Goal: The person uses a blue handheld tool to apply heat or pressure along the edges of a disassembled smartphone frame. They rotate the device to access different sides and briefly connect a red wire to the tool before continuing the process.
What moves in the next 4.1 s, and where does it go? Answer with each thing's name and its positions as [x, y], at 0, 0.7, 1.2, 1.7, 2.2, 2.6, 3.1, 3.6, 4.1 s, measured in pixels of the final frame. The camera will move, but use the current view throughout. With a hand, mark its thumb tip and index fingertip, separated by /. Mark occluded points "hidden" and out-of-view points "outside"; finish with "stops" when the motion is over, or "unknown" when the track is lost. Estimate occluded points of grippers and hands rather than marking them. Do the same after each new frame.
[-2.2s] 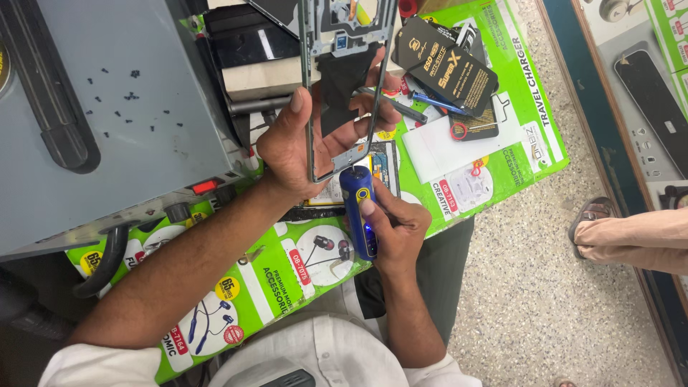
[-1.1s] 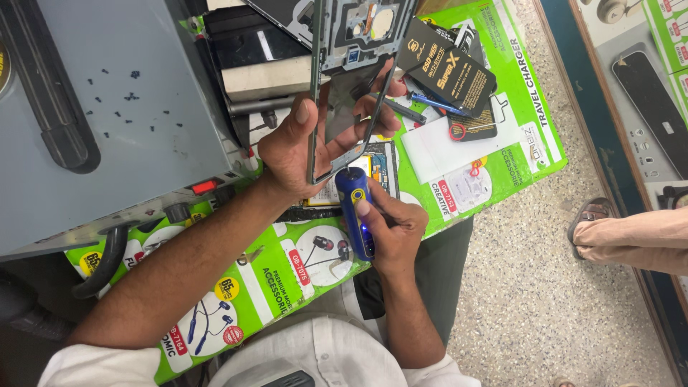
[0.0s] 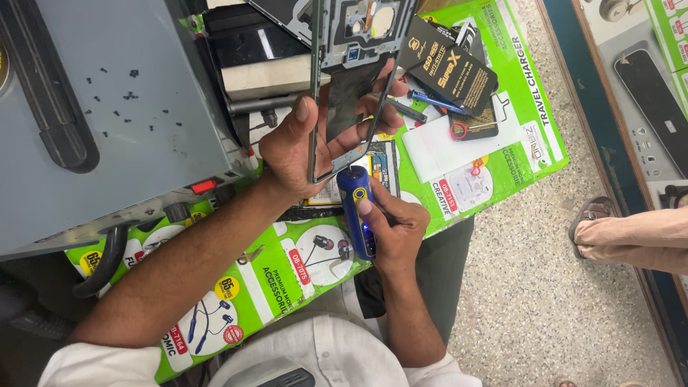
pale green smartphone frame: [355, 75] [343, 68] [347, 72] [351, 74] [363, 86] [359, 82] [362, 82] stops
left hand: [301, 101]/[381, 75] [289, 90]/[374, 67] [291, 94]/[376, 70] [303, 109]/[376, 73] [311, 126]/[378, 81] stops

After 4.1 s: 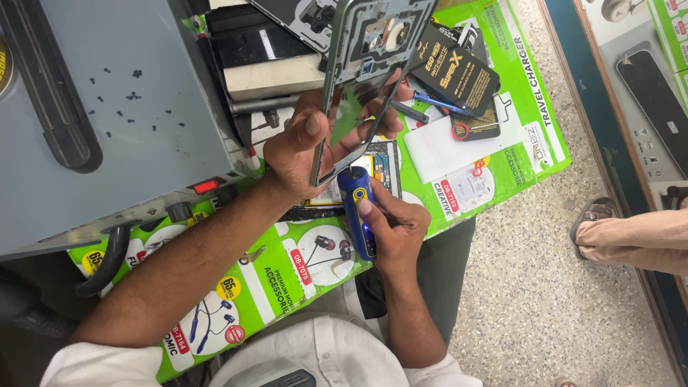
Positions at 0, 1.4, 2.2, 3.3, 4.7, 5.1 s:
pale green smartphone frame: [368, 84] [389, 107] [402, 116] [347, 64] stops
left hand: [313, 127]/[385, 84] [335, 164]/[396, 112] [348, 175]/[399, 115] [294, 84]/[375, 65] [297, 88]/[375, 72] [300, 91]/[376, 72]

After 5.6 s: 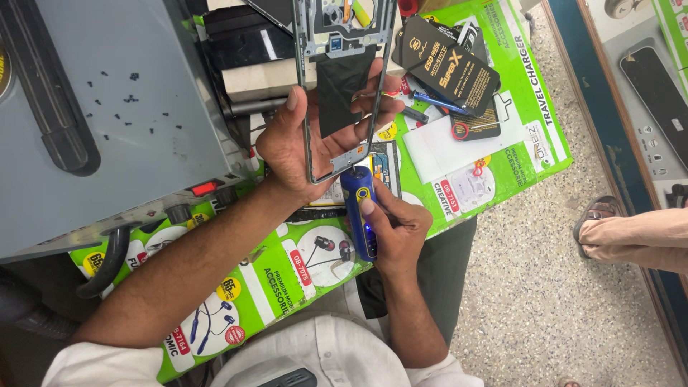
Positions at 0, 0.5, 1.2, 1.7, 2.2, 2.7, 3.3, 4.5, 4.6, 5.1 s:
pale green smartphone frame: [343, 67] [343, 67] [347, 70] [365, 90] [376, 97] [372, 93] [379, 99] [350, 70] [358, 77] [381, 94]
left hand: [292, 90]/[373, 68] [294, 89]/[373, 73] [295, 96]/[376, 75] [315, 132]/[378, 92] [325, 146]/[387, 103] [318, 137]/[385, 96] [326, 152]/[390, 107] [301, 98]/[369, 64] [312, 110]/[372, 66] [326, 147]/[386, 101]

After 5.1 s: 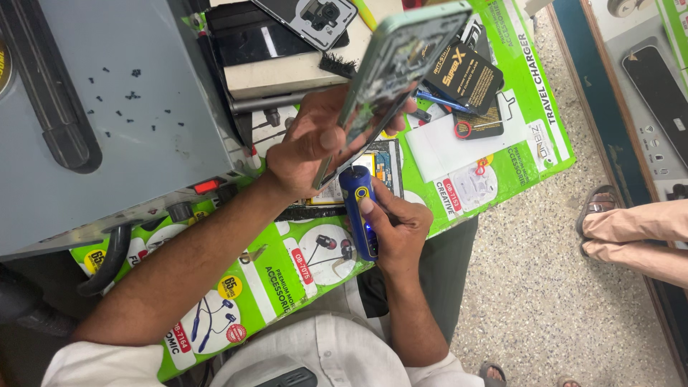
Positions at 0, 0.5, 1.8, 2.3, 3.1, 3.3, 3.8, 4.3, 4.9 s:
pale green smartphone frame: [386, 90] [394, 100] [353, 66] [349, 66] [343, 64] [352, 70] [356, 68] [364, 80] [364, 82]
left hand: [331, 143]/[390, 98] [339, 162]/[396, 114] [306, 95]/[377, 76] [298, 93]/[369, 69] [292, 89]/[374, 63] [301, 100]/[381, 71] [309, 110]/[376, 67] [316, 120]/[377, 70] [314, 119]/[378, 73]

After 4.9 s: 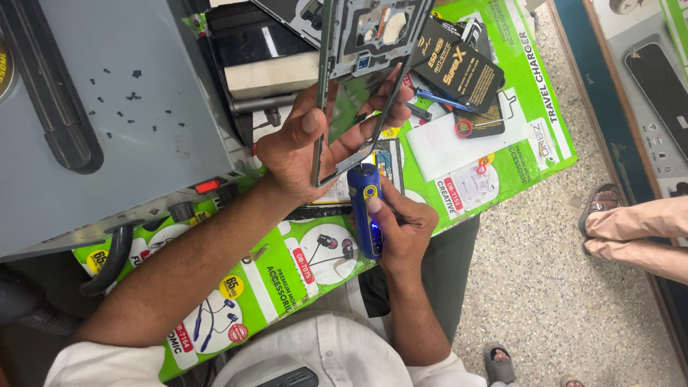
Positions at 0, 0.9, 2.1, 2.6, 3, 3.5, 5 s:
pale green smartphone frame: [363, 82] [355, 75] [339, 67] [350, 74] [348, 73] [350, 72] [363, 81]
left hand: [314, 119]/[377, 73] [312, 110]/[375, 68] [288, 91]/[372, 65] [298, 104]/[376, 75] [297, 102]/[373, 73] [300, 101]/[374, 69] [313, 114]/[381, 78]

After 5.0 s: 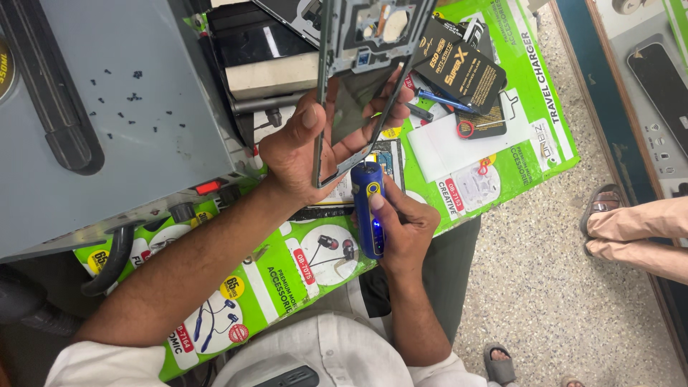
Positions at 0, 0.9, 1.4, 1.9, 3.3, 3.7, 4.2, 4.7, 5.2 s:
pale green smartphone frame: [364, 80] [344, 61] [339, 61] [343, 63] [343, 63] [343, 63] [344, 74] [341, 78] [294, 60]
left hand: [314, 113]/[383, 77] [292, 74]/[375, 69] [285, 77]/[370, 69] [290, 83]/[373, 71] [291, 83]/[373, 72] [289, 86]/[372, 72] [285, 83]/[379, 77] [295, 61]/[370, 60] [238, 73]/[318, 47]
right hand: [375, 198]/[377, 171] [371, 203]/[376, 177] [375, 200]/[378, 173] [376, 199]/[380, 174] [378, 198]/[381, 173] [377, 197]/[381, 172] [372, 195]/[379, 169] [395, 196]/[383, 170] [382, 199]/[379, 173]

